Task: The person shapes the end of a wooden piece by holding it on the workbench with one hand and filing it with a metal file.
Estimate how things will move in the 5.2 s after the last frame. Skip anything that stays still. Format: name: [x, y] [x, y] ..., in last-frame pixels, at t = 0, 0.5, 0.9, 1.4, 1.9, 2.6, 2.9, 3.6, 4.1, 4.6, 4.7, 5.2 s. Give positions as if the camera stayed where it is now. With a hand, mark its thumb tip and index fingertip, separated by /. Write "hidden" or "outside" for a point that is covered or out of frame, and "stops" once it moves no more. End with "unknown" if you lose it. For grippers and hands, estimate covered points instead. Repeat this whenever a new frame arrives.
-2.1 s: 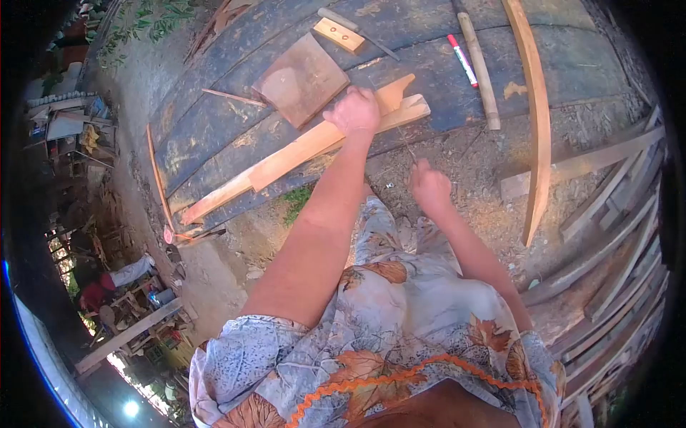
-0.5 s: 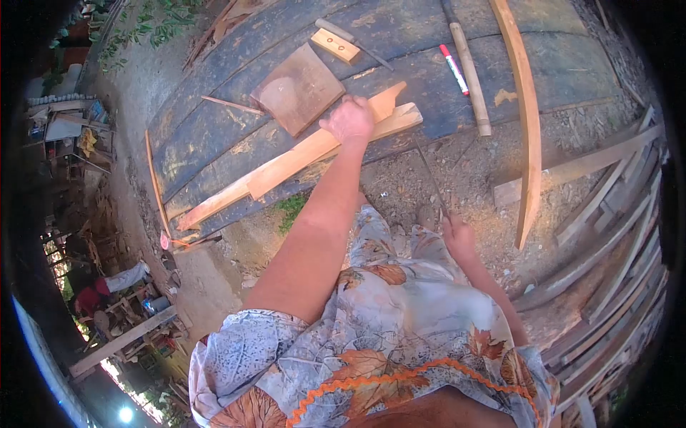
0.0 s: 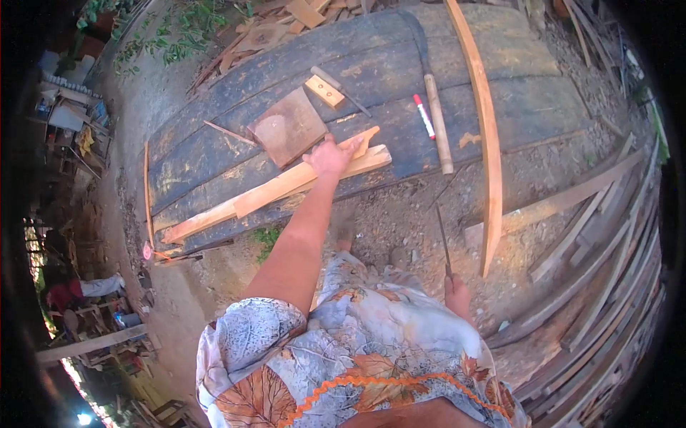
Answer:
long metal file: [444, 242] [460, 243] [466, 243] [452, 233] [420, 188] [361, 155] [361, 155] [364, 160] [365, 159] [363, 158] [363, 158] [367, 161]
left hand: [358, 140]/[332, 145] [356, 140]/[336, 149] [354, 138]/[335, 148] [343, 168]/[335, 150] [345, 163]/[342, 146] [342, 161]/[344, 151] [346, 162]/[345, 149] stops
right hand: [448, 280]/[449, 277] [461, 284]/[463, 286] [466, 280]/[469, 282] [452, 277]/[455, 276] [421, 238]/[427, 236] [375, 191]/[384, 191] [374, 189]/[382, 190] [376, 191]/[383, 194] [377, 189]/[383, 190] [374, 187]/[379, 186] [374, 186]/[380, 186] [377, 192]/[384, 194]

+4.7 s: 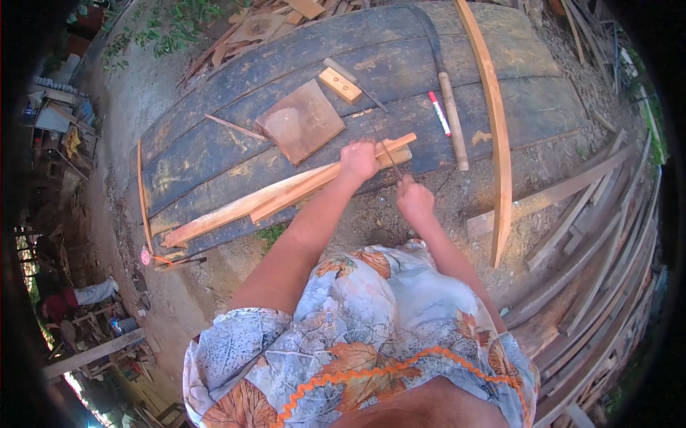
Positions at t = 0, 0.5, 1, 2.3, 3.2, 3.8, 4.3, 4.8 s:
long metal file: [389, 156] [393, 159] [389, 155] [396, 170] [400, 176] [396, 167] stops
right hand: [401, 184]/[405, 183] [405, 190]/[410, 192] [402, 189]/[408, 191] [408, 202]/[413, 203] [412, 211]/[416, 211] [407, 197]/[411, 198] stops

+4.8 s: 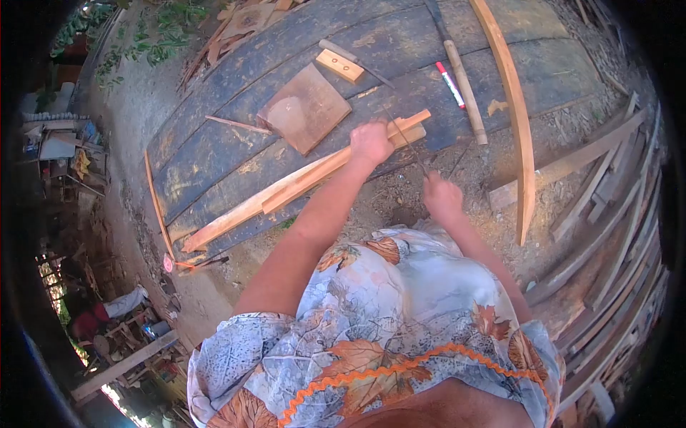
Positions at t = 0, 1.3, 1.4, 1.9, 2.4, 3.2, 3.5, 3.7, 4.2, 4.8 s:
long metal file: [412, 149] [409, 144] [417, 159] [415, 156] [417, 157] [400, 128] [406, 139] [404, 134] [406, 139] [418, 159]
right hand: [428, 180]/[431, 181] [426, 179]/[429, 178] [432, 190]/[435, 188] [429, 186]/[432, 186] [430, 189]/[433, 189] [416, 161]/[420, 160] [420, 169]/[424, 170] [418, 164]/[422, 165] [422, 169]/[424, 168] [430, 189]/[434, 191]

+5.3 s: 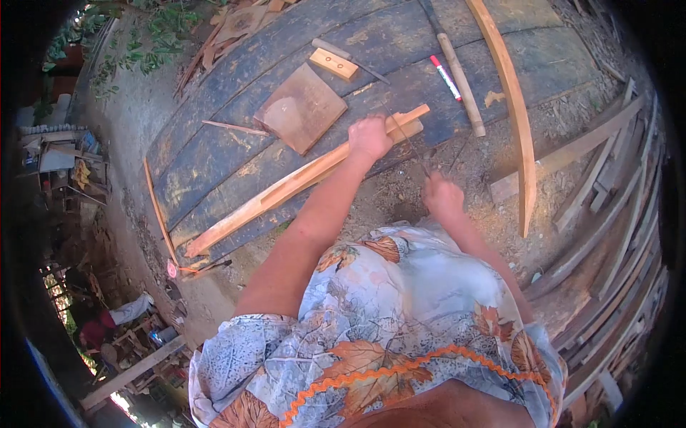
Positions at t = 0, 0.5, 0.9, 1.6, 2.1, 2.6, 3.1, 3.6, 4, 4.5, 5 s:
long metal file: [413, 149] [411, 148] [400, 129] [456, 142] [493, 240] [501, 219] [513, 229] [501, 216] [454, 137] [405, 126] [403, 131]
right hand: [429, 183]/[433, 183] [428, 181]/[431, 182] [415, 156]/[420, 158] [461, 182]/[460, 170] [490, 268]/[490, 269] [496, 250]/[496, 249] [510, 256]/[508, 259] [502, 244]/[505, 246] [468, 177]/[473, 175] [427, 160]/[434, 158] [421, 162]/[428, 162]

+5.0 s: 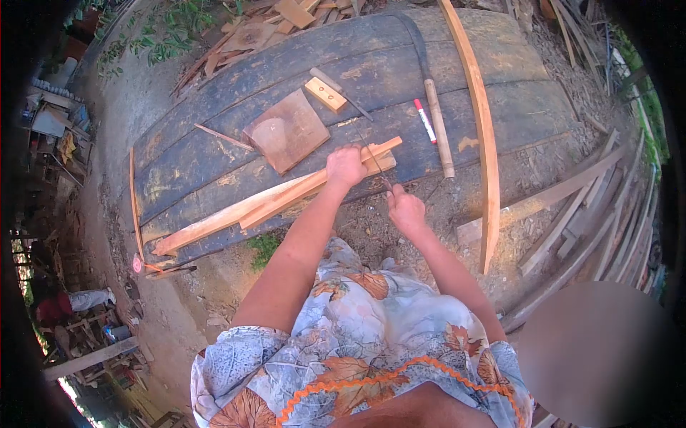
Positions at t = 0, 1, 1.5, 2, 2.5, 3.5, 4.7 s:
long metal file: [377, 164] [373, 156] [371, 152] [375, 157] [382, 173] [388, 181] [369, 150]
right hand: [390, 194]/[396, 194] [388, 188]/[393, 190] [384, 185]/[391, 185] [390, 193]/[397, 194] [396, 210]/[403, 210] [401, 217]/[407, 220] [382, 179]/[390, 181]

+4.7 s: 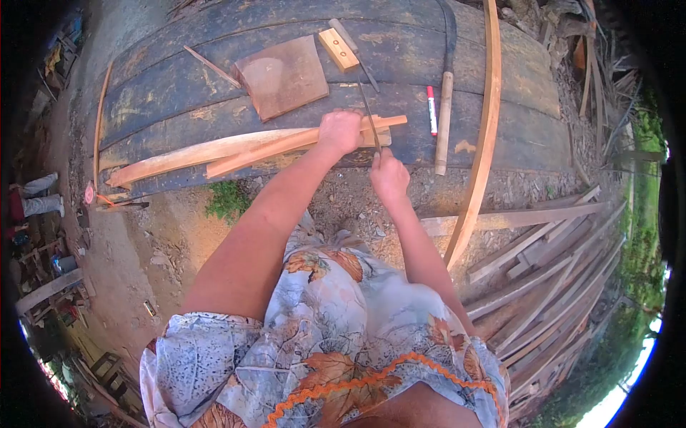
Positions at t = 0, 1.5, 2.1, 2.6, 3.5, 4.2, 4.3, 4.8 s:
long metal file: [371, 122] [372, 123] [379, 155] [406, 147] [377, 136] [374, 126] [378, 146] [381, 158]
right hand: [376, 157]/[382, 161] [376, 157]/[381, 160] [381, 193]/[386, 197] [400, 183]/[399, 179] [380, 175]/[386, 178] [377, 162]/[382, 165] [381, 186]/[387, 189] [384, 194]/[390, 195]

